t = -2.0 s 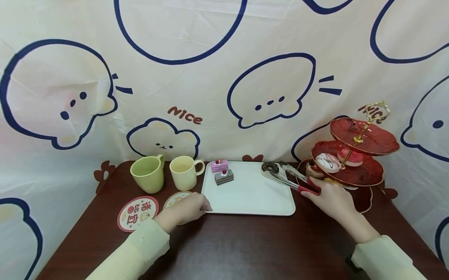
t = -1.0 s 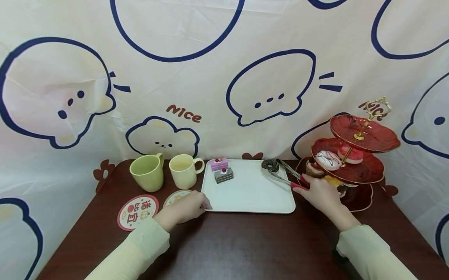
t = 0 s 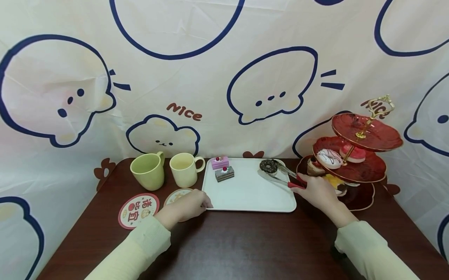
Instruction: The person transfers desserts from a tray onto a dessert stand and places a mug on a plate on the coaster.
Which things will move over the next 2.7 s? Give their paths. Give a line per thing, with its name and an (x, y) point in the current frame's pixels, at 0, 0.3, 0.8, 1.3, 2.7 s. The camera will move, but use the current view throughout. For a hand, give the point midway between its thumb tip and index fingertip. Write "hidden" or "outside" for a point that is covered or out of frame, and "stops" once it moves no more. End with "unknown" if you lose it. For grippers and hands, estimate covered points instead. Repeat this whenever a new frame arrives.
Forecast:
metal tongs with red handles: (288, 177) (287, 177) (287, 178) (287, 178) (314, 186)
chocolate donut: (269, 166) (267, 166) (267, 166) (267, 167) (286, 172)
right hand: (291, 181) (290, 182) (290, 182) (292, 183) (326, 195)

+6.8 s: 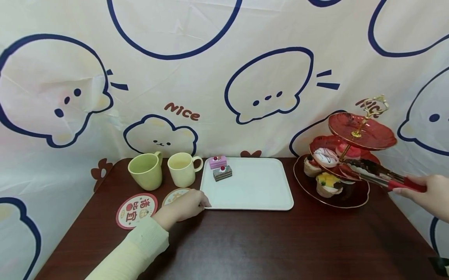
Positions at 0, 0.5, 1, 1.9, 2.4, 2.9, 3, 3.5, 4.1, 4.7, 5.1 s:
metal tongs with red handles: hidden hidden (373, 177) (307, 163) (271, 166) (254, 170) (252, 170) (244, 172) (243, 178) stops

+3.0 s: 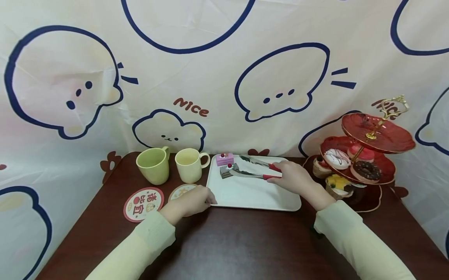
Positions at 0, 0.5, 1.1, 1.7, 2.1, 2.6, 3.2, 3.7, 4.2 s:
metal tongs with red handles: (260, 169) (251, 171) (250, 176) (246, 176) (248, 176) (258, 177) (278, 174) (300, 167) (332, 159)
chocolate layer cake slice: (229, 171) (229, 171) (230, 171) (226, 172) (228, 172) (234, 172) (252, 167) (272, 156) (301, 146)
right hand: (266, 172) (259, 172) (255, 179) (252, 180) (255, 179) (265, 181) (289, 179) (313, 173) (349, 168)

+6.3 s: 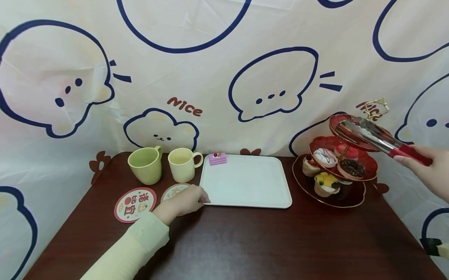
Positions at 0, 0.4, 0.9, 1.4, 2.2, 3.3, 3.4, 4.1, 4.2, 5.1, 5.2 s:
metal tongs with red handles: (384, 141) (381, 138) (368, 135) (331, 148) (285, 152) (248, 159) (245, 159) (242, 164) (243, 165) (235, 164) (234, 164)
right hand: (400, 151) (397, 148) (384, 144) (344, 156) (293, 158) (254, 163) (252, 163) (249, 166) (250, 167) (241, 168) (241, 168)

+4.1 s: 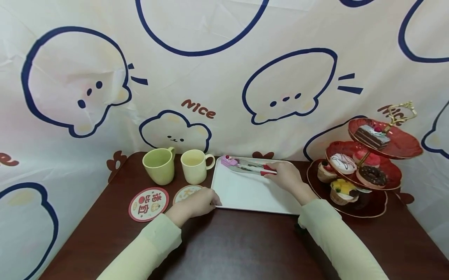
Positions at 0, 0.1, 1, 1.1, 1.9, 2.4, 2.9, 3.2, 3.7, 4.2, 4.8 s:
metal tongs with red handles: (254, 167) (255, 168) (247, 167) (246, 167) (242, 166) (250, 162) (260, 165) (269, 167) (287, 168) (308, 172) (350, 171)
pink layer cake slice: (229, 162) (230, 162) (226, 160) (226, 160) (225, 160) (231, 155) (241, 157) (247, 157) (265, 157) (282, 159) (315, 151)
right hand: (262, 169) (262, 170) (253, 171) (253, 171) (248, 169) (254, 166) (267, 170) (277, 172) (299, 174) (322, 179) (369, 182)

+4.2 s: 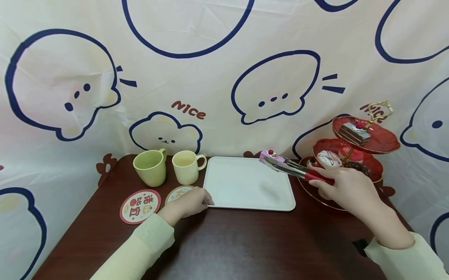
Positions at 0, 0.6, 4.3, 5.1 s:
metal tongs with red handles: (296, 169) (335, 167) hidden (398, 164)
pink layer cake slice: (271, 157) (302, 149) (381, 134) (381, 134)
right hand: (309, 175) (351, 176) unknown

